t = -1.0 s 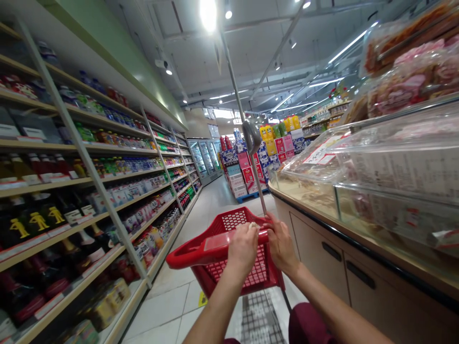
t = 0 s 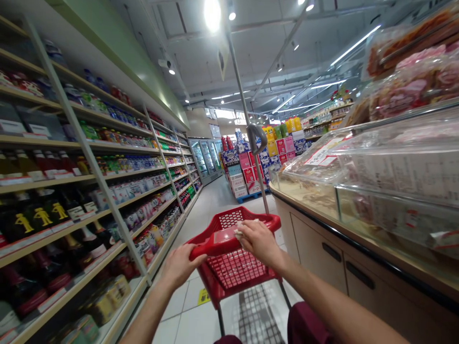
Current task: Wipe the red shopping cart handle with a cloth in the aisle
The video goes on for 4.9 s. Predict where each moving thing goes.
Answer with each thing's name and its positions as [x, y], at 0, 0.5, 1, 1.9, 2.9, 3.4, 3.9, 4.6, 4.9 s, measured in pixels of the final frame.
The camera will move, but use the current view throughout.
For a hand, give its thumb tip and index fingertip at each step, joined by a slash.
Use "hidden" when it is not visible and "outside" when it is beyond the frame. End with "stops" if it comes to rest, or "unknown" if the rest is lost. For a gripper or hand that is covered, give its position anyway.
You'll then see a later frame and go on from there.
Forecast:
small red shopping cart: [233, 250] [244, 248] [238, 248] [234, 259] [231, 261] [233, 260] stops
off-white cloth: [239, 232] [228, 234] [245, 239] [279, 221] [264, 229] [259, 239] [281, 220] [284, 260] [291, 218]
left hand: [208, 252]/[202, 249] [232, 252]/[226, 248] [248, 249]/[242, 249] [251, 257]/[244, 247] [254, 277]/[244, 254] [258, 278]/[249, 252] unknown
right hand: [244, 235]/[239, 231] [234, 234]/[229, 231] [252, 235]/[243, 233] [281, 224]/[275, 220] [269, 233]/[263, 228] [269, 239]/[262, 233] [288, 226]/[279, 220] [292, 264]/[281, 253] [295, 245]/[287, 231]

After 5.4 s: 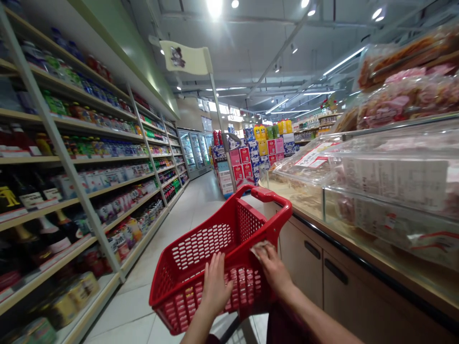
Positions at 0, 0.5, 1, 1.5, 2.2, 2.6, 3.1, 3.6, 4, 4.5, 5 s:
off-white cloth: [259, 248] [246, 276] [183, 305] [198, 271] [224, 263] [238, 251] [254, 244] [250, 229] [277, 198] [272, 204] [263, 214]
left hand: [228, 280]/[225, 253] [201, 298]/[201, 270] [154, 320]/[163, 287] [163, 306]/[173, 277] [201, 290]/[209, 263] [211, 285]/[218, 258] [213, 287]/[220, 257] [215, 286]/[222, 254] [221, 286]/[227, 253] [222, 290]/[226, 255] [227, 291]/[230, 254]
right hand: [266, 261]/[256, 249] [251, 283]/[238, 267] [188, 318]/[177, 308] [199, 295]/[190, 284] [232, 282]/[222, 271] [244, 270]/[234, 259] [260, 256]/[251, 249] [253, 235]/[246, 228] [277, 206]/[272, 205] [269, 213]/[265, 210] [262, 221]/[258, 217]

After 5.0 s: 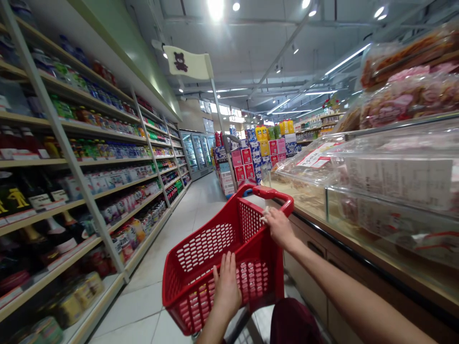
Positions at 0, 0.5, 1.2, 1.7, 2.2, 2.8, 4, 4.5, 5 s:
small red shopping cart: [225, 256] [226, 257] [227, 257] [228, 257] [231, 253] [235, 249] [233, 243] stops
off-white cloth: [266, 214] [255, 226] [262, 220] [252, 228] [240, 241] [242, 237] [226, 276] [233, 285] [227, 276]
left hand: [231, 291]/[233, 255] [233, 290]/[234, 255] [226, 294]/[228, 258] [223, 297]/[225, 261] [220, 300]/[222, 263] [222, 300]/[221, 265] [217, 282]/[221, 272] [220, 293]/[225, 284] [227, 286]/[233, 277]
right hand: [265, 221]/[261, 217] [260, 229]/[254, 224] [263, 233]/[254, 226] [256, 238]/[248, 231] [247, 246]/[239, 239] [246, 246]/[239, 239] unknown

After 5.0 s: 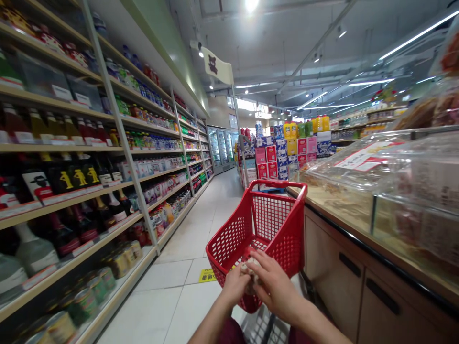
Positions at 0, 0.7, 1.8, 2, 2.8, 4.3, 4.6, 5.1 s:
small red shopping cart: [258, 239] [256, 241] [258, 242] [257, 241] [268, 237] [272, 234] [270, 233] [268, 231]
off-white cloth: [250, 268] [266, 239] [271, 256] [270, 270] [271, 263] [294, 267] [291, 280] [280, 287]
left hand: [249, 277]/[255, 270] [240, 283]/[243, 277] [238, 277]/[235, 266] [239, 281]/[239, 270] [246, 282]/[252, 260] [246, 279]/[252, 256] [250, 278]/[256, 256] [277, 293]/[279, 288]
right hand: [259, 288]/[246, 269] [267, 241]/[263, 244] [278, 263]/[269, 260] [279, 277]/[269, 268] [282, 270]/[275, 267] [300, 287]/[290, 278] [301, 297]/[291, 286] [288, 280]/[281, 274]

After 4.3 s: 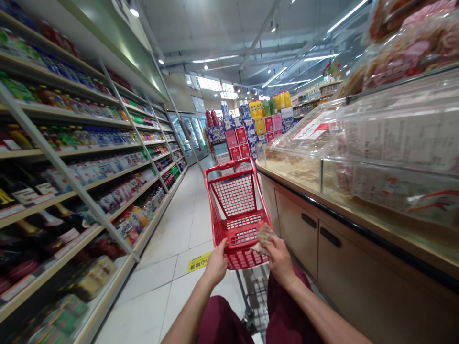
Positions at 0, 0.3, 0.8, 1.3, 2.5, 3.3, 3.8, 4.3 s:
small red shopping cart: [240, 215] [239, 214] [237, 213] [237, 213] [227, 214] [228, 215] [229, 215] [229, 211]
off-white cloth: [264, 238] [263, 250] [252, 259] [238, 248] [266, 218] [263, 217] [249, 234] [235, 243]
left hand: [222, 262]/[227, 240] [225, 260]/[230, 238] [249, 266]/[252, 261] [238, 255]/[243, 252] [231, 261]/[233, 241] [231, 268]/[233, 241] [231, 267]/[233, 242] [228, 264]/[232, 241]
right hand: [270, 254]/[261, 249] [272, 261]/[263, 255] [259, 252]/[252, 249] [243, 253]/[237, 239] [266, 226]/[260, 221] [262, 226]/[255, 221] [258, 241]/[251, 232] [244, 260]/[234, 252]

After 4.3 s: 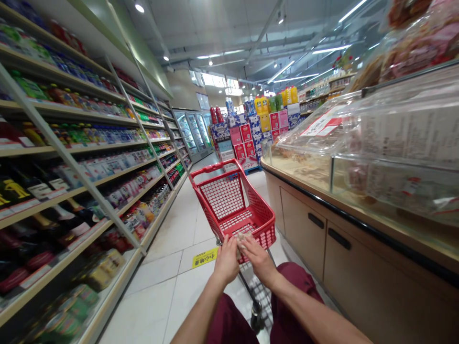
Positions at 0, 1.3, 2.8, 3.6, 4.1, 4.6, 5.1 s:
small red shopping cart: [235, 210] [234, 217] [235, 217] [237, 214] [239, 212] [239, 202] [231, 211]
off-white cloth: [240, 243] [262, 234] [258, 230] [243, 239] [262, 226] [284, 213] [293, 216]
left hand: [232, 263]/[237, 240] [231, 270]/[237, 245] [235, 273]/[240, 245] [237, 273]/[242, 245] [241, 244]/[238, 243] [269, 230]/[267, 225] unknown
right hand: [249, 260]/[239, 251] [270, 229]/[260, 233] [261, 232]/[254, 230] [254, 244]/[243, 237] [268, 235]/[258, 226] [286, 220]/[281, 217] [291, 228]/[281, 222]

